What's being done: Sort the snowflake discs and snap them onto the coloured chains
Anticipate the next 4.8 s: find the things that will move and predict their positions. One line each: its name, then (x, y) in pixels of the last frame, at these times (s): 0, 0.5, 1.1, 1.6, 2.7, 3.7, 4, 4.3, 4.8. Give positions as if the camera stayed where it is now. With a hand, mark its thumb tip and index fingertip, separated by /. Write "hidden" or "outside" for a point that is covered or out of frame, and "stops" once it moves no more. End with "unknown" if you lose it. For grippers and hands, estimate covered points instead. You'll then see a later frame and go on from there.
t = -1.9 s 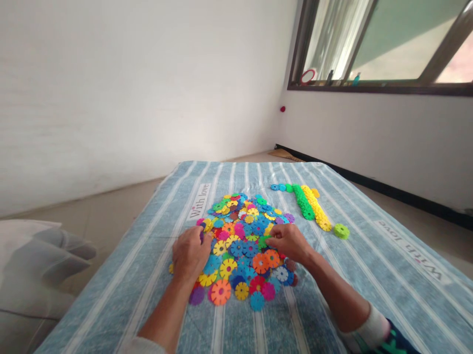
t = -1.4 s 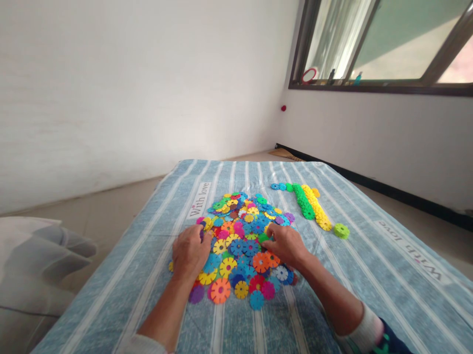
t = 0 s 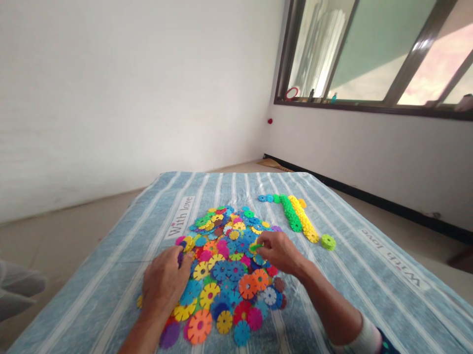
green snowflake disc: (255, 248) (280, 197) stops
right hand: (262, 248)/(259, 250) (285, 203)/(281, 201) (281, 204)/(279, 202) (280, 197)/(281, 195) (267, 263)/(267, 271) (261, 265)/(261, 257) (263, 266)/(261, 258) (271, 249)/(275, 256) (287, 236)/(290, 247)

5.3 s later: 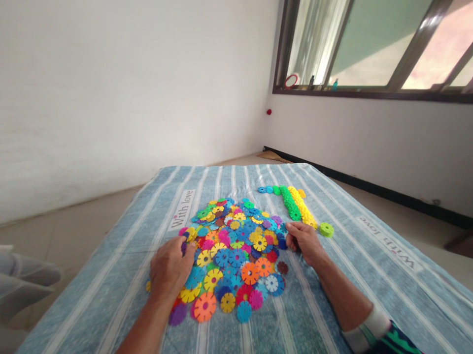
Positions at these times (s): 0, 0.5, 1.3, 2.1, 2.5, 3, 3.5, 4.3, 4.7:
small blue snowflake disc: (244, 312) (244, 312) (244, 312) (244, 312) (244, 312) (243, 321) (243, 316) (247, 312) (252, 290)
right hand: (285, 223)/(288, 238) (283, 226)/(284, 236) (280, 234)/(279, 231) (281, 233)/(287, 237) (281, 237)/(288, 239) (245, 334)/(247, 325) (244, 328)/(239, 307) (250, 322)/(243, 315) (256, 295)/(255, 291)

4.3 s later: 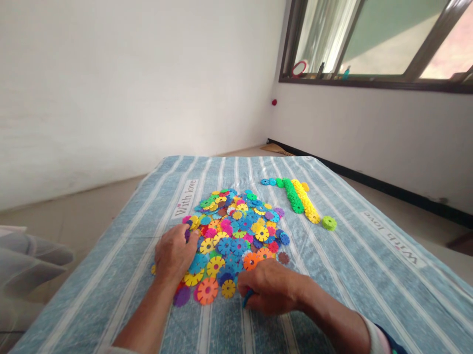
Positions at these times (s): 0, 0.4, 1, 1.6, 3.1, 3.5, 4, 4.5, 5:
small blue snowflake disc: (247, 297) (253, 277) (276, 182) (272, 182) stops
right hand: (250, 307)/(243, 299) (257, 282)/(256, 279) (278, 185)/(277, 185) (275, 186)/(272, 184) (275, 231)/(275, 237) (270, 248)/(265, 251) stops

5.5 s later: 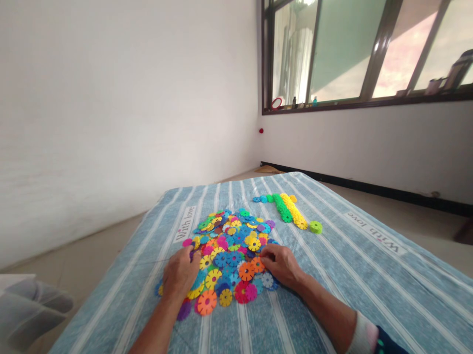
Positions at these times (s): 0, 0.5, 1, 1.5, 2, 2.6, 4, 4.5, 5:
stack of orange snowflake discs: (252, 268) (252, 268) (252, 268) (252, 271) (247, 286) (242, 309) (260, 297) (260, 291) (243, 295)
right hand: (265, 260)/(261, 263) (267, 261)/(263, 263) (268, 256)/(267, 260) (261, 266)/(261, 272) (252, 284)/(252, 290) (242, 317)/(245, 316) (260, 307)/(253, 301) (261, 296)/(255, 297) (243, 301)/(235, 292)

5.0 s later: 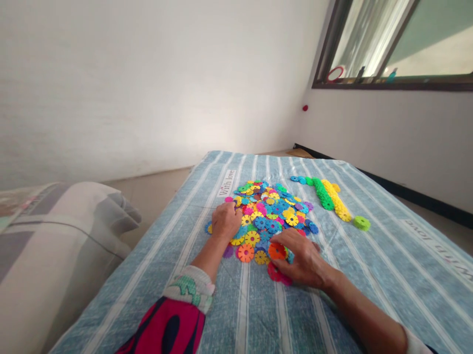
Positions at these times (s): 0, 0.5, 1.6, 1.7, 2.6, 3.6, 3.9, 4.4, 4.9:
stack of orange snowflake discs: (278, 252) (246, 255) (249, 250) (248, 251) (246, 253) (245, 259) (251, 248) (273, 235) (343, 232)
large orange snowflake disc: (245, 253) (244, 257) (245, 254) (244, 254) (246, 255) (245, 260) (251, 249) (273, 235) (343, 233)
right hand: (276, 257)/(270, 247) (242, 257)/(242, 257) (249, 260)/(239, 246) (249, 260)/(239, 247) (245, 259)/(240, 257) (247, 264)/(243, 266) (251, 259)/(246, 249) (279, 245)/(276, 229) (343, 237)/(337, 233)

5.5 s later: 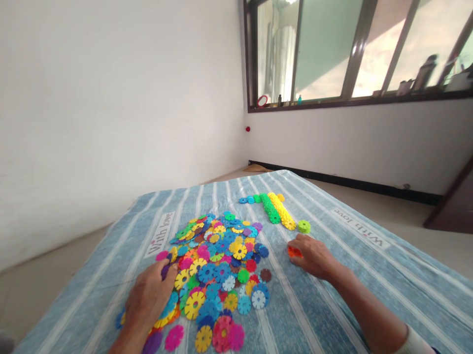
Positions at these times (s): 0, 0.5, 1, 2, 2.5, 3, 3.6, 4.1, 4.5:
stack of orange snowflake discs: (294, 252) (294, 252) (293, 251) (312, 235) (312, 235) (313, 236) (316, 241) stops
large orange snowflake disc: (294, 253) (294, 253) (293, 252) (312, 236) (312, 236) (313, 237) (316, 242) stops
right hand: (294, 258)/(293, 258) (294, 261)/(294, 258) (294, 254)/(292, 258) (312, 237)/(310, 227) (313, 237)/(310, 231) (311, 231)/(314, 229) (289, 252)/(290, 255) stops

